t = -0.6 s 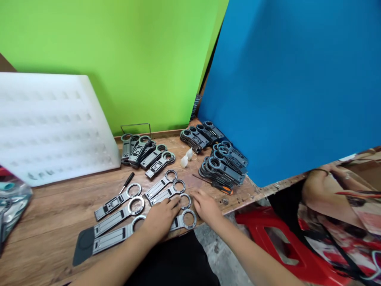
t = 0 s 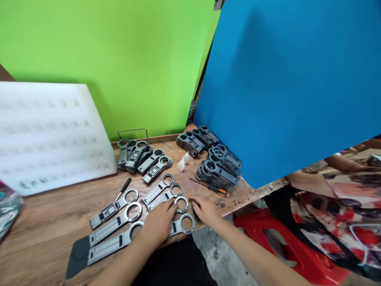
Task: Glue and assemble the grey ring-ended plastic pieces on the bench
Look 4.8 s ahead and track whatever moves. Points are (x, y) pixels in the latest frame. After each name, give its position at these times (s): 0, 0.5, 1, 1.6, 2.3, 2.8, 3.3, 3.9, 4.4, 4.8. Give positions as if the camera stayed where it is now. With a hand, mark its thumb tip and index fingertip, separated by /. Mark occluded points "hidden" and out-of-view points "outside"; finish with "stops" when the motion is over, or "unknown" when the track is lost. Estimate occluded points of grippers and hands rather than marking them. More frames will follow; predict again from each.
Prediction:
grey ring-ended plastic piece: (173, 208) (173, 209) (182, 207) (180, 208) (177, 209) (183, 214) (138, 218) (23, 262) (25, 263) (38, 260)
thin silver metal ring: (181, 204) (183, 203) (189, 191) (189, 197) (187, 200) (183, 193) (138, 195) hidden hidden hidden
left hand: (172, 214)/(178, 206) (172, 214)/(175, 204) (186, 193)/(190, 202) (184, 198)/(183, 208) (178, 213)/(179, 204) (183, 210)/(179, 198) (139, 215)/(142, 205) (33, 259)/(28, 249) (38, 260)/(33, 247) (52, 256)/(50, 241)
right hand: (194, 203)/(188, 199) (196, 199)/(192, 195) (208, 199)/(204, 195) (210, 198)/(205, 196) (202, 199)/(196, 196) (194, 214)/(190, 207) (144, 233)/(145, 209) (29, 214)/(33, 199) unknown

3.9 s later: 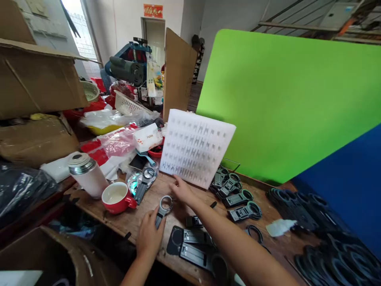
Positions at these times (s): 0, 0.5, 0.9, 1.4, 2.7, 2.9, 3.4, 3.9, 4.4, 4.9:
grey ring-ended plastic piece: (161, 214) (155, 212) (166, 220) (211, 238) (220, 244) (219, 244) (189, 227) (180, 227) (199, 232) (199, 232)
thin silver metal ring: hidden hidden (191, 203) (215, 222) (218, 224) (218, 224) (214, 206) (210, 209) (203, 217) (202, 219)
thin silver metal ring: hidden hidden (191, 204) (212, 221) (213, 222) (214, 223) (210, 205) (206, 207) (198, 216) (197, 218)
left hand: (162, 216)/(159, 206) (162, 219)/(161, 207) (170, 224)/(170, 212) (192, 236)/(193, 221) (195, 239)/(197, 223) (195, 238)/(196, 222) (175, 224)/(173, 212) (169, 224)/(169, 213) (194, 216)/(193, 216) (196, 218)/(197, 219)

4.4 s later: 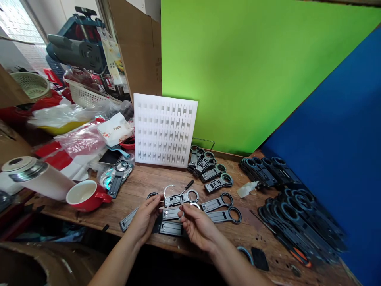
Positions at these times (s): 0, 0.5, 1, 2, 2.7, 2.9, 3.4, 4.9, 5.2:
grey ring-ended plastic piece: (135, 214) (135, 214) (135, 214) (135, 214) (136, 207) stops
thin silver metal ring: (172, 195) (170, 197) (146, 194) (150, 199) stops
thin silver metal ring: (172, 195) (169, 197) (154, 209) (169, 183) stops
left hand: (162, 196)/(165, 196) (163, 197)/(166, 198) (141, 198)/(142, 195) (146, 197)/(146, 196) (144, 212)/(144, 204) (144, 212)/(143, 210) (144, 212)/(144, 211) stops
right hand: (181, 204)/(182, 207) (178, 206)/(179, 210) (158, 200)/(162, 204) (160, 189)/(156, 194) (160, 193)/(159, 198) (158, 194)/(157, 199) (159, 197)/(160, 201) (162, 204)/(160, 202) (162, 204)/(159, 201)

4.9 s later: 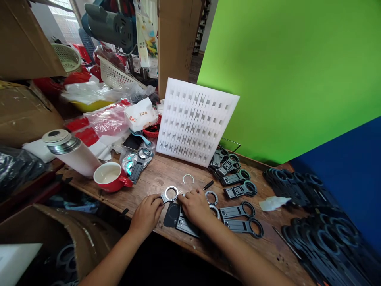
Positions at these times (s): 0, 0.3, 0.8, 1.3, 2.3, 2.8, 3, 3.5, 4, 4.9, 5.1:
grey ring-ended plastic piece: (161, 200) (160, 201) (161, 200) (161, 201) (162, 199) (161, 200) (161, 200) (161, 201) (160, 202) (176, 208) (186, 213)
thin silver metal ring: (171, 194) (171, 193) (171, 194) (171, 194) (171, 193) (172, 193) (172, 193) (172, 193) (173, 193) (190, 202) (201, 208)
right hand: (182, 201)/(179, 198) (181, 200)/(178, 196) (181, 201)/(178, 197) (181, 202)/(178, 198) (188, 195)/(184, 187) unknown

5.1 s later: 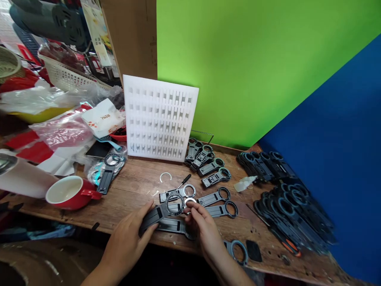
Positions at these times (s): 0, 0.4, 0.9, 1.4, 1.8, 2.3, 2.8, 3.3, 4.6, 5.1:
grey ring-ended plastic piece: (160, 213) (165, 217) (136, 200) (134, 198) (132, 201) (132, 201) (132, 201) (132, 201) (136, 199) (133, 201)
thin silver metal ring: (175, 204) (182, 208) (148, 190) stops
thin silver metal ring: (166, 178) (166, 178) (167, 178) (181, 176) (250, 212) (234, 209) (233, 213) (234, 213) (224, 196) (224, 196)
left hand: (154, 225)/(152, 201) (158, 227)/(155, 198) (132, 203)/(129, 190) (135, 205)/(133, 193) (182, 217)/(180, 221) (224, 215)/(226, 215) (220, 218)/(231, 216) (228, 217)/(234, 217) (141, 191)/(139, 200) (134, 150)/(132, 149)
right hand: (191, 207)/(187, 203) (197, 204)/(190, 203) (168, 175)/(168, 172) (186, 172)/(183, 170) (258, 209)/(252, 206) (240, 205)/(235, 203) (239, 208)/(233, 204) (247, 222)/(236, 212) (245, 222)/(241, 214) unknown

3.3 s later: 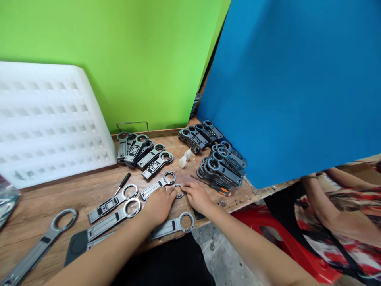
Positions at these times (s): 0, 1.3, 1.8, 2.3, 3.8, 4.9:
thin silver metal ring: (178, 191) (168, 179) (168, 179) (168, 179) hidden hidden
thin silver metal ring: hidden hidden (7, 181) (11, 194) (169, 179) (165, 182)
left hand: (168, 199)/(176, 194) (24, 237)/(33, 248) (12, 182)/(11, 181) outside/(9, 194) (157, 188)/(167, 184) (122, 222)/(131, 206)

